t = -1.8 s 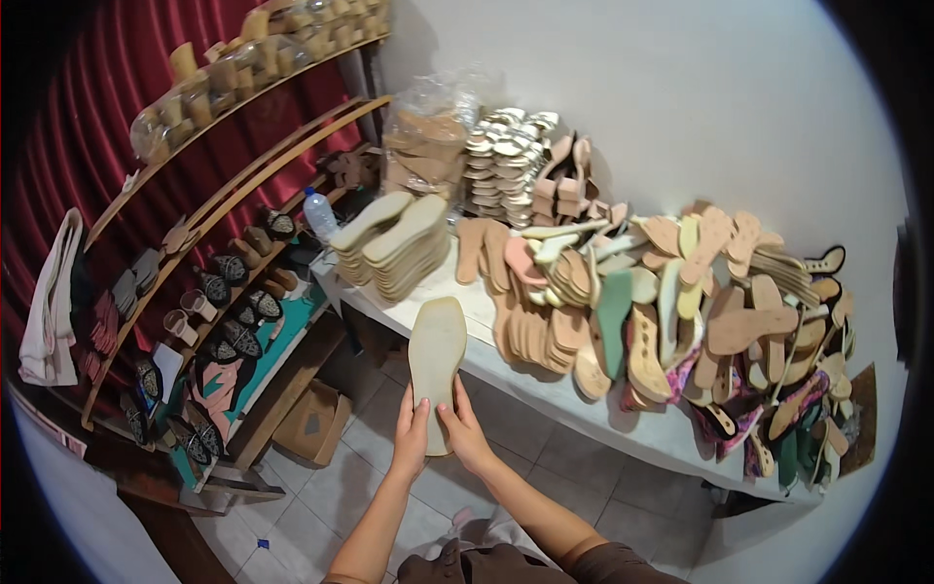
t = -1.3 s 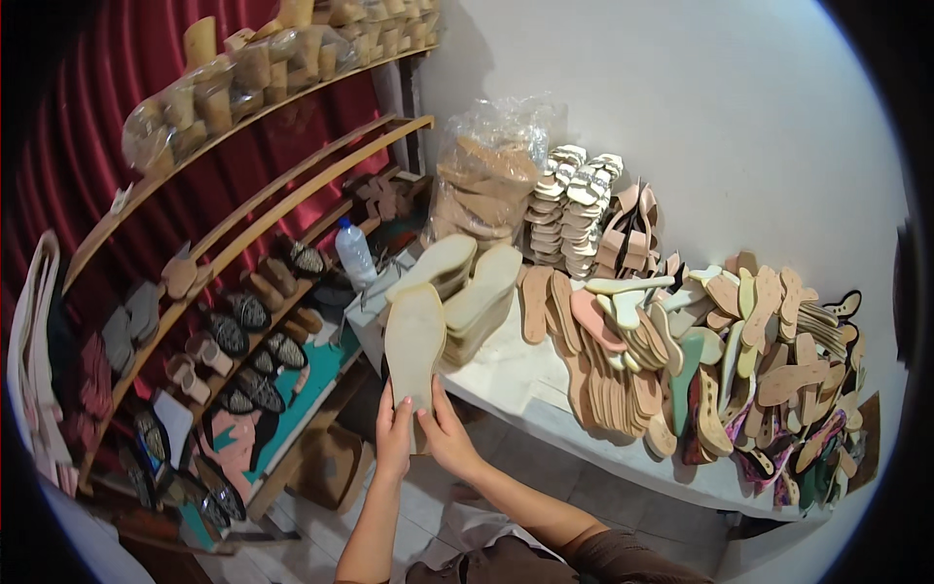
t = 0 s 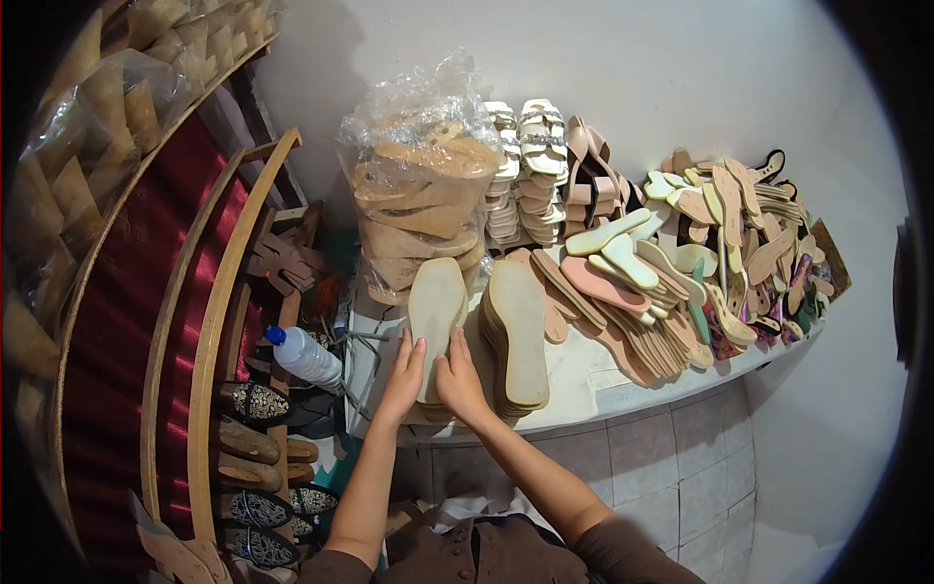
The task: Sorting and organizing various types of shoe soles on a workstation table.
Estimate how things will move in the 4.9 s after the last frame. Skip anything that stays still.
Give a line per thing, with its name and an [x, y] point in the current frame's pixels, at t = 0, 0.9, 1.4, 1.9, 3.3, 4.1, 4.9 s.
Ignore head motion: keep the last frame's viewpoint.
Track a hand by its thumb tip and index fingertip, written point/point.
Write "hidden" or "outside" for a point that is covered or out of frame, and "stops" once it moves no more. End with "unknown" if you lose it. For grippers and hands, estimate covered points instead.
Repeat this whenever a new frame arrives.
white foam sole: hidden hidden hidden hidden [677, 257] [667, 279] [625, 278]
cream foam sole: hidden hidden hidden hidden [652, 255] [641, 280] [611, 282]
left hand: [419, 339]/[412, 330] [436, 338]/[408, 314] [472, 341]/[449, 310] [585, 301]/[568, 273] [652, 303]/[655, 277] [646, 302]/[620, 289] [638, 349]/[613, 313]
right hand: [442, 355]/[457, 331] [458, 369]/[461, 334] [528, 329]/[508, 307] [589, 253]/[588, 251] [694, 282]/[684, 277] [684, 300]/[671, 290] [638, 326]/[635, 300]

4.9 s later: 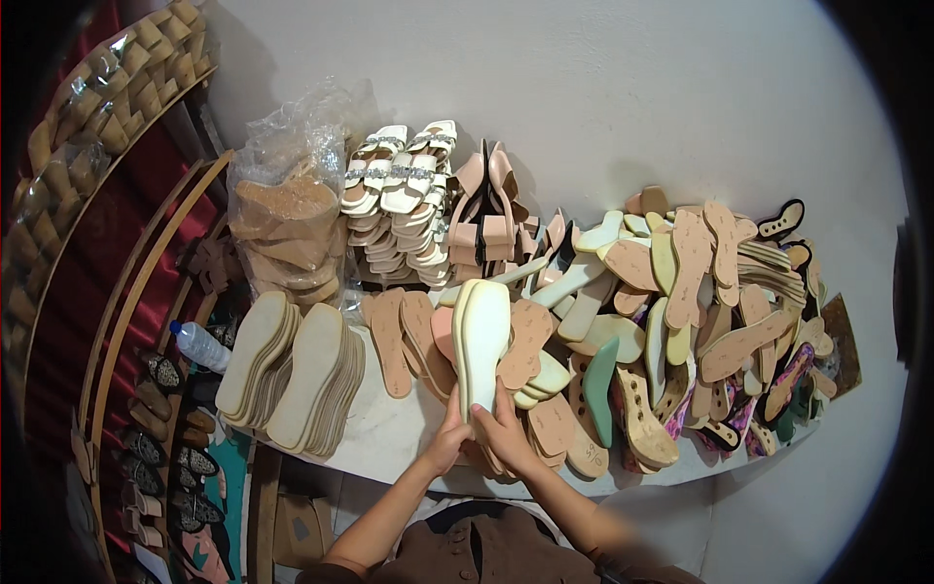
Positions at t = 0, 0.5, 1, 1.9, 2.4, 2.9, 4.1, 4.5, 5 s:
white foam sole: [483, 345] [425, 368] [440, 370] [417, 370] [422, 370] [414, 371] [438, 396] [428, 409] [406, 414]
cream foam sole: [461, 346] [404, 354] hidden hidden hidden hidden hidden hidden hidden
pale yellowish foam sole: hidden hidden hidden hidden hidden [538, 307] [430, 432] hidden hidden
cream sole with tan backing: [522, 342] [522, 342] [522, 342] [555, 305] [532, 325] hidden hidden hidden hidden
left hand: [472, 434]/[463, 382] [403, 352]/[442, 361] [427, 367]/[459, 373] [410, 365]/[431, 369] [413, 365]/[433, 371] [406, 366]/[426, 370] [409, 374]/[457, 406] [409, 395]/[443, 418] [406, 426]/[398, 416]
right hand: [474, 408]/[494, 374] [423, 435]/[443, 391] [445, 420]/[453, 398] [597, 343]/[608, 323] [510, 366]/[518, 350] [534, 338]/[542, 340] [469, 356]/[469, 346] [462, 359]/[441, 360] [421, 451]/[424, 427]

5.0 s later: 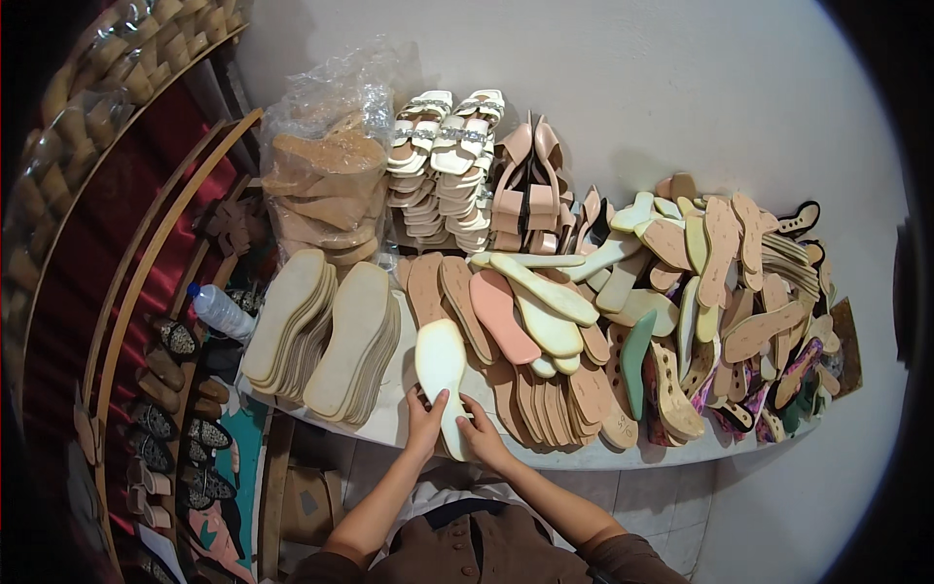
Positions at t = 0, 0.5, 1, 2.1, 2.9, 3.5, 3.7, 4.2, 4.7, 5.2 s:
stack of beige soles: [355, 342] [355, 342] [355, 342] [355, 342] [355, 342] [355, 342] [355, 342] [355, 342] [362, 341] [388, 351]
white foam sole: [442, 380] [445, 403] [417, 379] [422, 378] [426, 390] [428, 382] [422, 380] stops
pale yellowish foam sole: hidden hidden hidden hidden [466, 382] [478, 400] [470, 402] [471, 410] stops
tan-backed yellow sole: [426, 292] [426, 292] [426, 292] [421, 264] stops
left hand: [443, 392]/[432, 382] [442, 429]/[428, 414] [421, 408]/[401, 393] [439, 414]/[419, 376] [424, 415]/[410, 385] [435, 412]/[423, 376] [430, 409]/[417, 375] [315, 410]/[322, 396] [310, 391]/[335, 377] [352, 383]/[375, 374]
right hand: [457, 419]/[460, 394] [455, 439]/[458, 418] [430, 422]/[434, 397] [431, 308]/[449, 285] [472, 413]/[475, 395] [468, 439]/[491, 416] [442, 433]/[454, 408] [422, 394]/[420, 378] [397, 380]/[398, 365] [406, 392]/[402, 382]

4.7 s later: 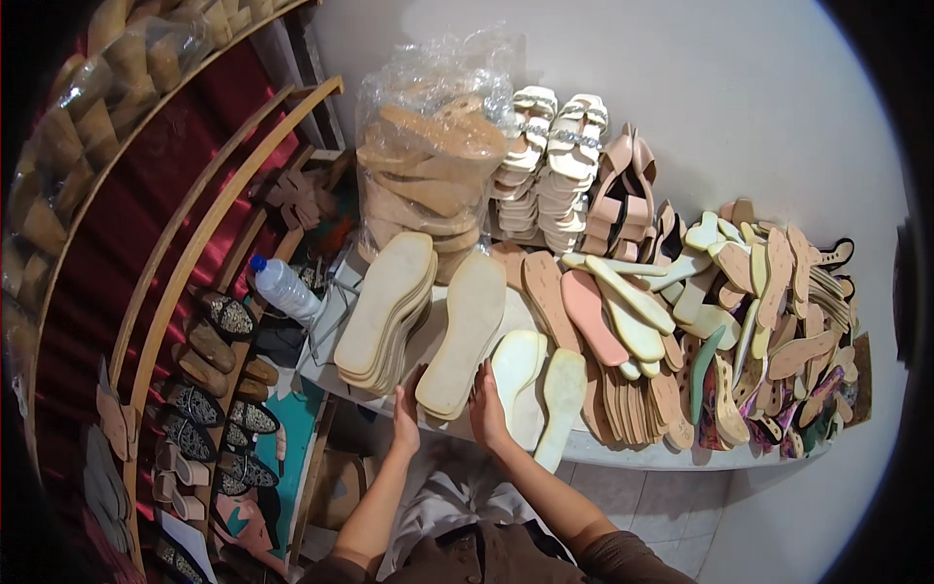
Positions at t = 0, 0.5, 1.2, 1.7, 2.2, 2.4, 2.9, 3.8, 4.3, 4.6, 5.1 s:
stack of beige soles: [463, 334] [480, 345] [475, 339] [476, 335] [468, 332] [469, 331] [463, 328] [454, 328] stops
tan-backed yellow sole: [512, 266] [512, 266] [512, 266] [512, 266] [512, 266] [512, 266] [512, 266] [512, 266] [514, 261] [533, 269] [567, 283]
tan-backed cream sole: [549, 299] [549, 299] [549, 299] [549, 299] [549, 299] [549, 299] [549, 299] [549, 299] [546, 289] [555, 278] [585, 306]
left hand: [398, 383]/[420, 368] [436, 375]/[455, 367] [436, 370]/[462, 371] [433, 366]/[458, 367] [429, 364]/[452, 364] [427, 364]/[448, 366] [416, 396]/[431, 386] [531, 402]/[525, 378] [540, 350]/[536, 326] [548, 341]/[540, 320] [571, 337]/[545, 311]
right hand: [492, 375]/[486, 359] [488, 387]/[480, 376] [465, 388]/[471, 376] [472, 378]/[472, 369] [480, 371]/[478, 358] [482, 372]/[482, 358] [484, 392]/[482, 375] [545, 387]/[550, 362] [544, 327]/[555, 311] [568, 305]/[573, 296] [584, 340]/[584, 328]

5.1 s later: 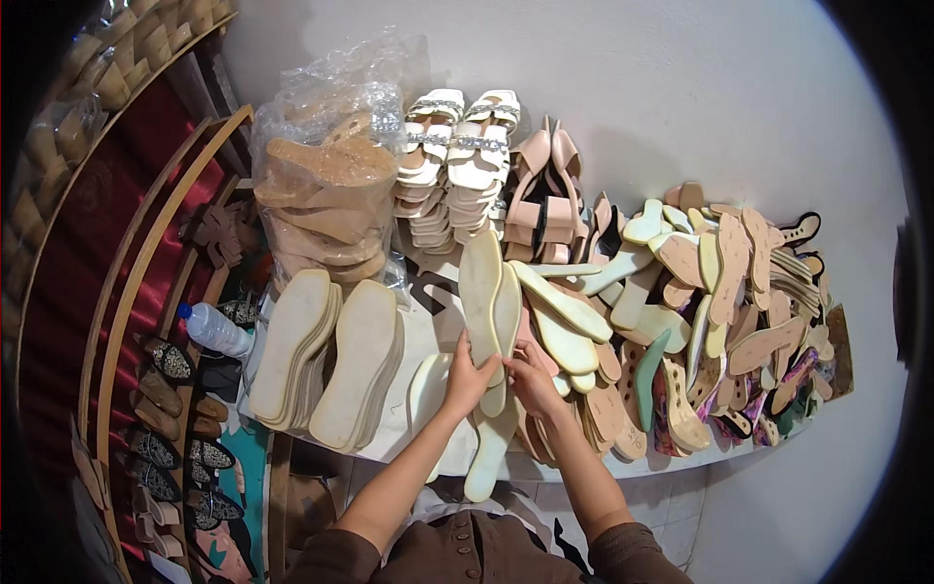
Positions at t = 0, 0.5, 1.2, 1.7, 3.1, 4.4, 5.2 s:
tan-backed yellow sole: [480, 299] [460, 342] [456, 396] [452, 411] [431, 397] [416, 389] [415, 392]
tan-backed cream sole: [505, 321] [514, 384] [488, 433] stops
stack of tan-backed white soles: hidden hidden hidden hidden [575, 421] [575, 421] [595, 415]
left hand: [492, 355]/[464, 329] [456, 389]/[455, 371] [437, 442]/[452, 423] [440, 470]/[427, 437] [418, 380]/[406, 367] [424, 453]/[409, 423] [519, 440]/[522, 407]
right hand: [504, 359]/[505, 345] [521, 408]/[522, 394] [492, 454]/[498, 442] [449, 448]/[468, 420] [444, 391]/[466, 380] [438, 430]/[448, 405] [555, 442]/[553, 413]

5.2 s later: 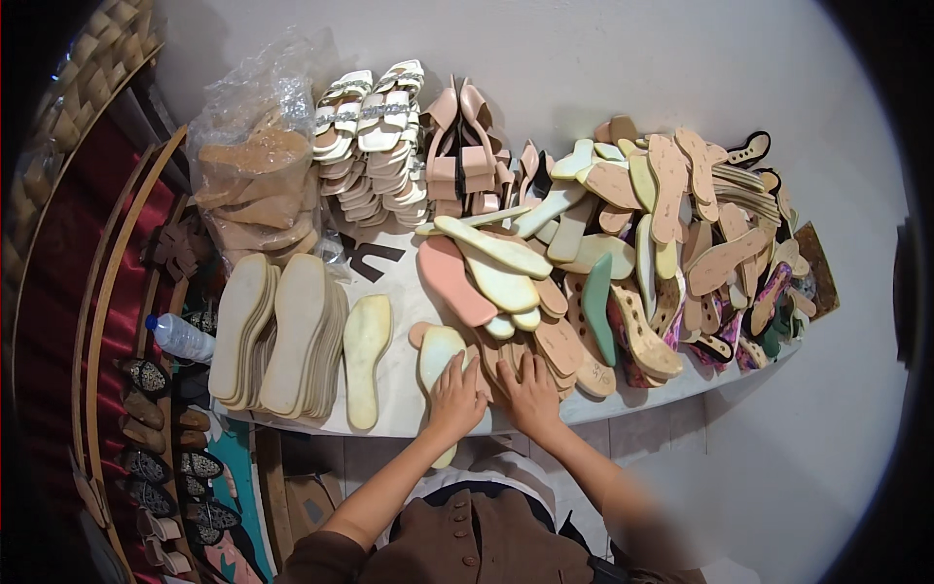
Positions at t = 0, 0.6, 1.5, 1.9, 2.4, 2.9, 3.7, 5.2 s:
bunch of yellowed white soles: [499, 368] [532, 353] [570, 262] [580, 242] [557, 289] [525, 332] [533, 353] [444, 393]
stack of tan-backed white soles: [552, 355] [568, 337] [594, 313] stops
left hand: [479, 392]/[475, 358] [515, 367]/[512, 332] [542, 326]/[524, 285] [574, 319]/[540, 284] [527, 283]/[522, 274] [493, 304]/[516, 299] [515, 344]/[547, 337] [419, 384]/[409, 366]
right hand: [517, 390]/[509, 359] [543, 365]/[540, 328] [612, 213]/[614, 188] [587, 265]/[577, 247] [572, 305]/[546, 298] [559, 306]/[561, 274] [512, 254]/[510, 259] [441, 422]/[479, 390]

